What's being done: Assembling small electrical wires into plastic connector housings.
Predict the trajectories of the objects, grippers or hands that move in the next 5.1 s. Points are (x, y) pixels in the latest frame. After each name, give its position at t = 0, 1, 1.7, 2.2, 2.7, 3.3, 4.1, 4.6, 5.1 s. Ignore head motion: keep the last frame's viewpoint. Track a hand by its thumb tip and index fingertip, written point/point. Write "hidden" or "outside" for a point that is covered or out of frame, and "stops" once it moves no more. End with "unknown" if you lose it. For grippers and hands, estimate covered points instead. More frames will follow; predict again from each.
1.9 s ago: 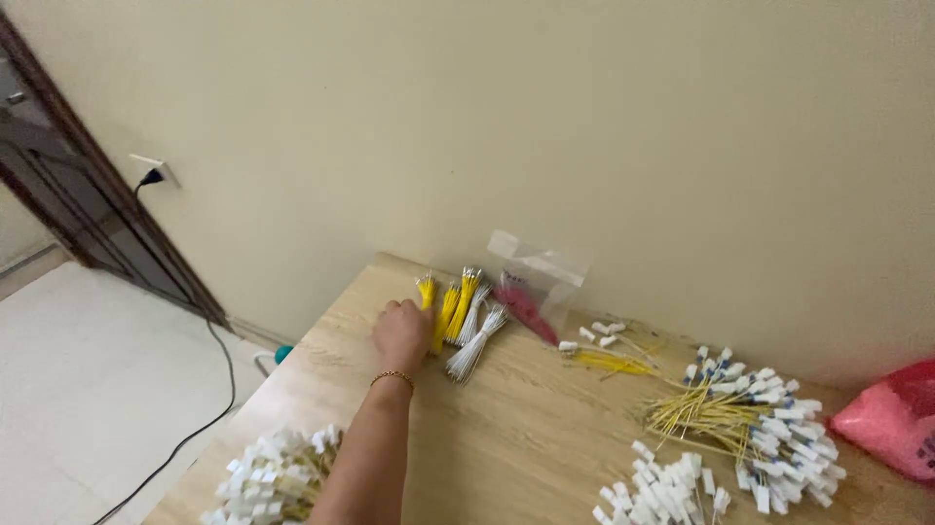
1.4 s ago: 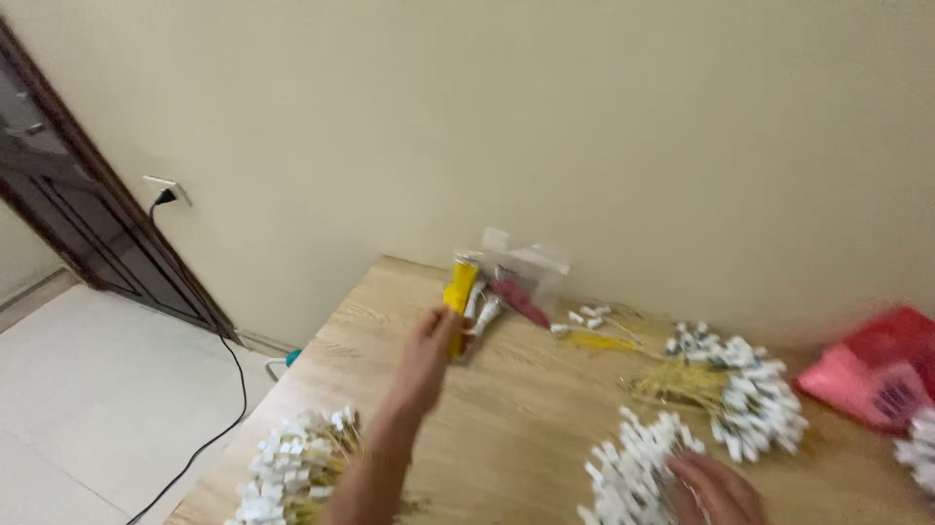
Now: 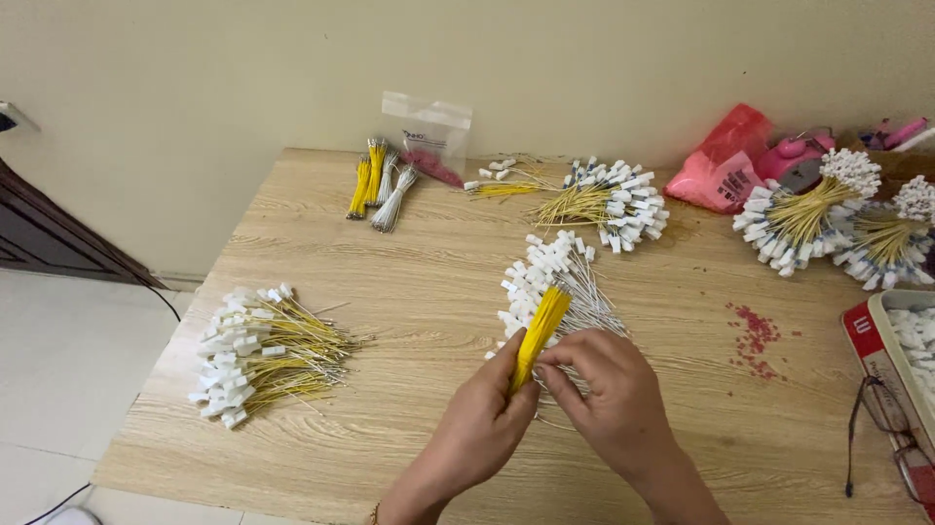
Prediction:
large bundle of yellow wires: (535, 344) (534, 346) (541, 349) (532, 340) (538, 387) (514, 357) (535, 382) (515, 362) (515, 356)
left hand: (533, 383)/(532, 330) (532, 385)/(535, 335) (537, 385)/(534, 340) (510, 378)/(502, 328) (496, 410)/(519, 372) (499, 382)/(514, 345) (506, 408)/(516, 369) (500, 388)/(511, 348) (503, 387)/(500, 344)
right hand: (541, 373)/(549, 360) (541, 376)/(549, 362) (554, 381)/(564, 381) (547, 393)/(552, 389) (617, 344)/(581, 337) (539, 396)/(535, 366) (596, 346)/(587, 348) (535, 394)/(529, 376) (556, 399)/(546, 401)

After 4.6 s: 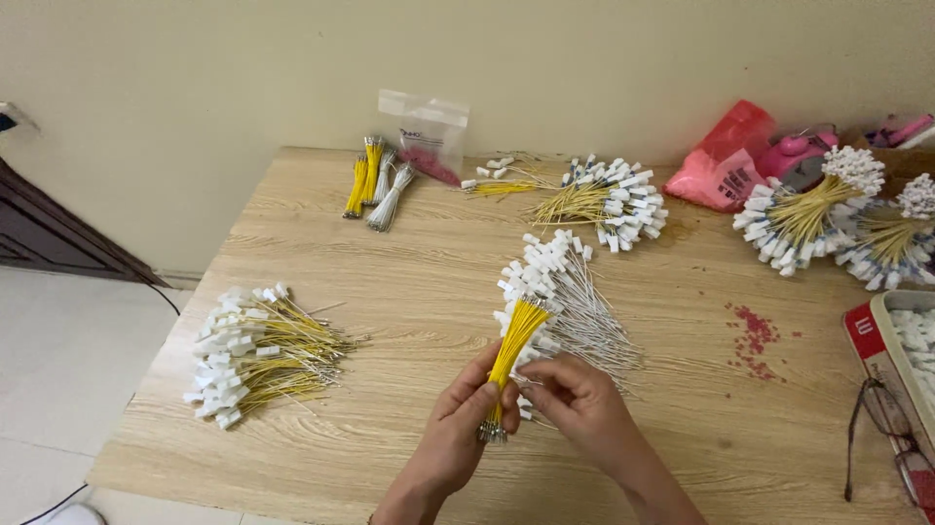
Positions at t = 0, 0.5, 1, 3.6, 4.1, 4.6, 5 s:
large bundle of yellow wires: (508, 359) (508, 354) (532, 391) hidden hidden (579, 440) (579, 462)
pile of small red pieces: (754, 338) (754, 338) hidden (762, 315) (769, 310) (776, 306) (761, 302)
left hand: (494, 385)/(506, 344) (498, 384)/(495, 341) (511, 417)/(533, 375) unknown
right hand: (530, 391)/(524, 372) (550, 396)/(541, 398) (570, 362)/(557, 361) (713, 329)/(793, 304) (717, 271)/(747, 259) (825, 252)/(792, 266) (725, 309)/(774, 279)

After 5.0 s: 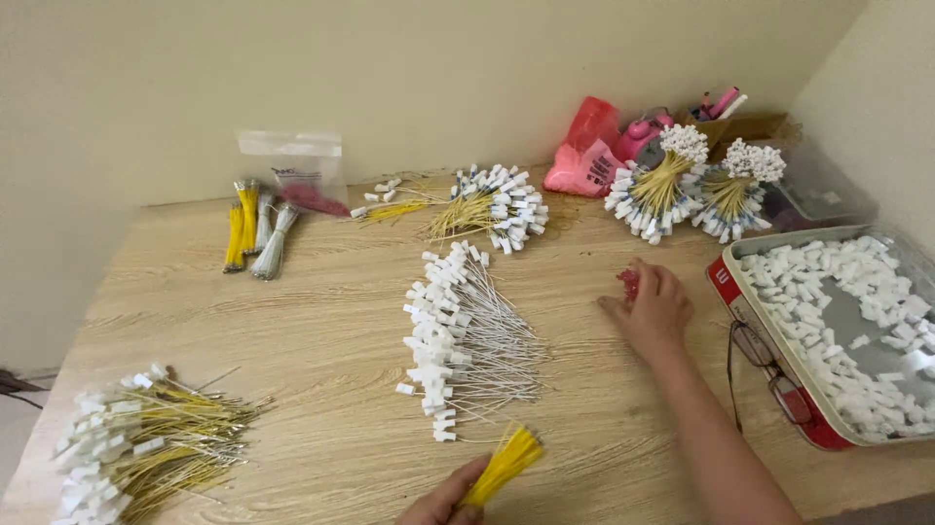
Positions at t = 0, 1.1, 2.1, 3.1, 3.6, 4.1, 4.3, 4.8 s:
large bundle of yellow wires: (494, 475) (639, 352) (619, 376) (619, 376) (619, 376) (619, 376) (619, 376) (620, 345)
dark-framed eyeglasses: (770, 372) (770, 372) (749, 356) outside hidden hidden hidden hidden
left hand: (474, 507)/(484, 461) (446, 495)/(427, 424) (465, 520)/(458, 462) outside outside (359, 434)/(362, 389) (381, 419)/(381, 392) (409, 392)/(402, 370)
right hand: (603, 294)/(636, 259) (628, 360)/(645, 350) (750, 384)/(766, 393) outside/(577, 493) unknown

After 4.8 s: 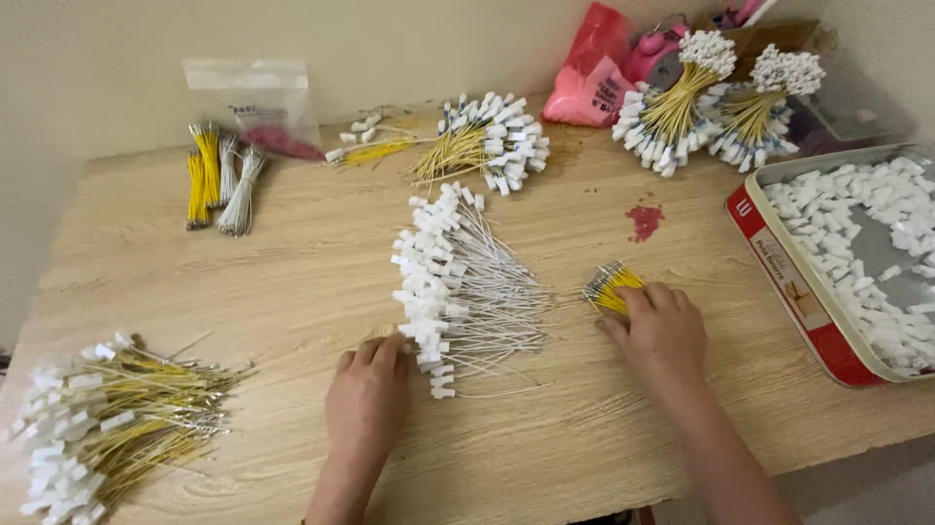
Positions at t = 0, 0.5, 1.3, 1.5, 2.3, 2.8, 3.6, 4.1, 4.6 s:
large bundle of yellow wires: (631, 299) (637, 291) (643, 300) (653, 309) stops
small bunch of yellow wires: hidden hidden hidden (666, 277) (738, 295) (763, 309) (766, 344) (560, 346) (536, 359)
white connector with wire: (405, 343) (376, 381) (485, 355) (482, 371) (581, 361) (596, 343) (637, 315) (488, 366) (467, 380)
left hand: (401, 359)/(393, 335) (388, 387)/(373, 375) (491, 367)/(485, 355) (484, 379)/(480, 370) (586, 373)/(584, 362) (602, 351)/(601, 339) (641, 316)/(647, 313) (489, 365)/(503, 351) (484, 371)/(491, 375)
right hand: (602, 323)/(622, 292) (637, 298)/(646, 291) (646, 288)/(652, 279) (662, 284)/(657, 275) (723, 289)/(714, 293) (738, 300)/(732, 303) (747, 336)/(743, 321) (541, 360)/(532, 349) (516, 376)/(506, 365)

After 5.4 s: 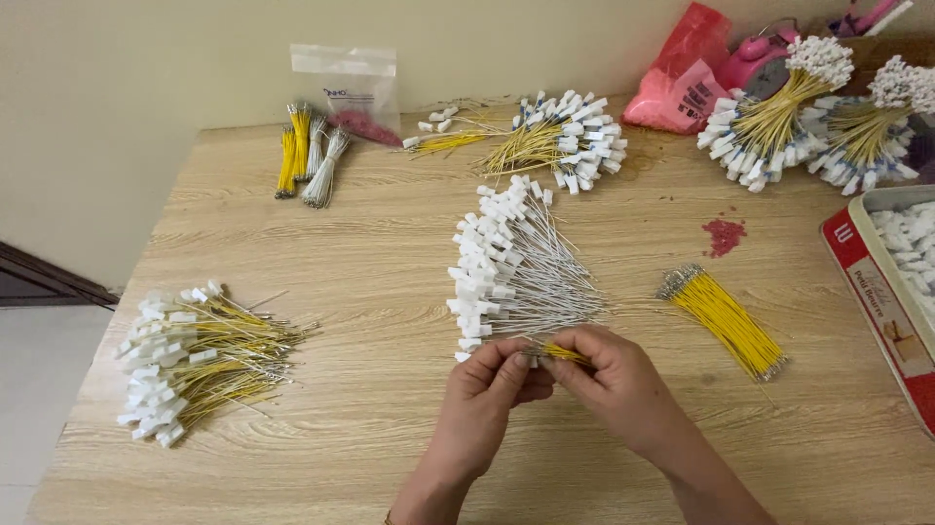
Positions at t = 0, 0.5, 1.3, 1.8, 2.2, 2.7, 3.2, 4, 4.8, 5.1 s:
small bunch of yellow wires: (562, 353) (541, 353) (613, 313) (559, 353) (556, 352) (553, 363) (560, 360) (557, 364) (549, 363) (535, 371)
white connector with wire: (530, 360) (521, 362) (478, 403) (486, 410) (486, 410) (486, 410) (486, 410) hidden hidden hidden
white connector with wire: (462, 356) (462, 356) (462, 356) (467, 361) (484, 357) (510, 360) (508, 361) (506, 371) (511, 381) (517, 384)
left hand: (520, 356)/(536, 349) (511, 358)/(519, 359) (489, 402)/(482, 388) (467, 370)/(465, 350) (481, 364)/(483, 346) (508, 367)/(514, 367) (499, 363)/(507, 358) (491, 366)/(508, 360) (500, 375)/(513, 371) (505, 383)/(514, 382)
right hand: (552, 363)/(545, 355) (537, 364)/(535, 355) (606, 328)/(598, 321) (547, 361)/(543, 355) (544, 363)/(539, 358) (542, 378)/(533, 369) (548, 375)/(540, 356) (543, 376)/(533, 369) (537, 381)/(530, 377) (529, 387)/(526, 388)

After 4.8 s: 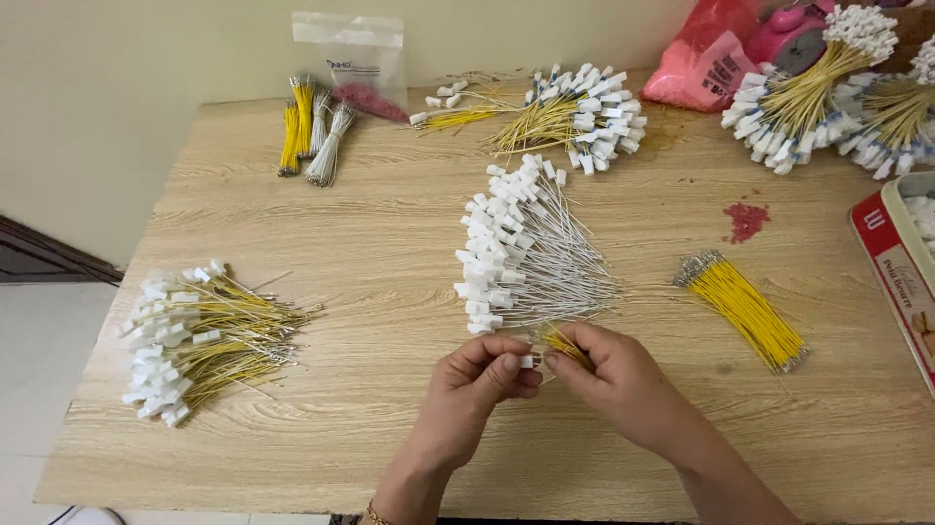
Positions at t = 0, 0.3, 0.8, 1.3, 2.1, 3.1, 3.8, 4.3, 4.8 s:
small bunch of yellow wires: (564, 344) (549, 352) (613, 291) (586, 327) (580, 330) (570, 334) (572, 332) (562, 334) (553, 341)
white connector with wire: (524, 362) (530, 365) (490, 389) hidden hidden hidden hidden hidden hidden
white connector with wire: (500, 348) (500, 348) (500, 348) (501, 351) (550, 335) (530, 345) (528, 338) (527, 342) (531, 347)
left hand: (513, 355)/(527, 351) (518, 363)/(527, 363) (505, 389)/(503, 376) (508, 355)/(499, 348) (536, 346)/(539, 345) (507, 338)/(520, 332) (509, 328)/(522, 327) (510, 331)/(522, 333) (520, 340)/(527, 340)
right hand: (551, 362)/(544, 358) (543, 368)/(540, 369) (604, 308)/(587, 301) (567, 340)/(562, 339) (565, 342)/(561, 347) (558, 348)/(558, 339) (566, 348)/(563, 336) (560, 351)/(557, 337) (557, 357)/(549, 337)

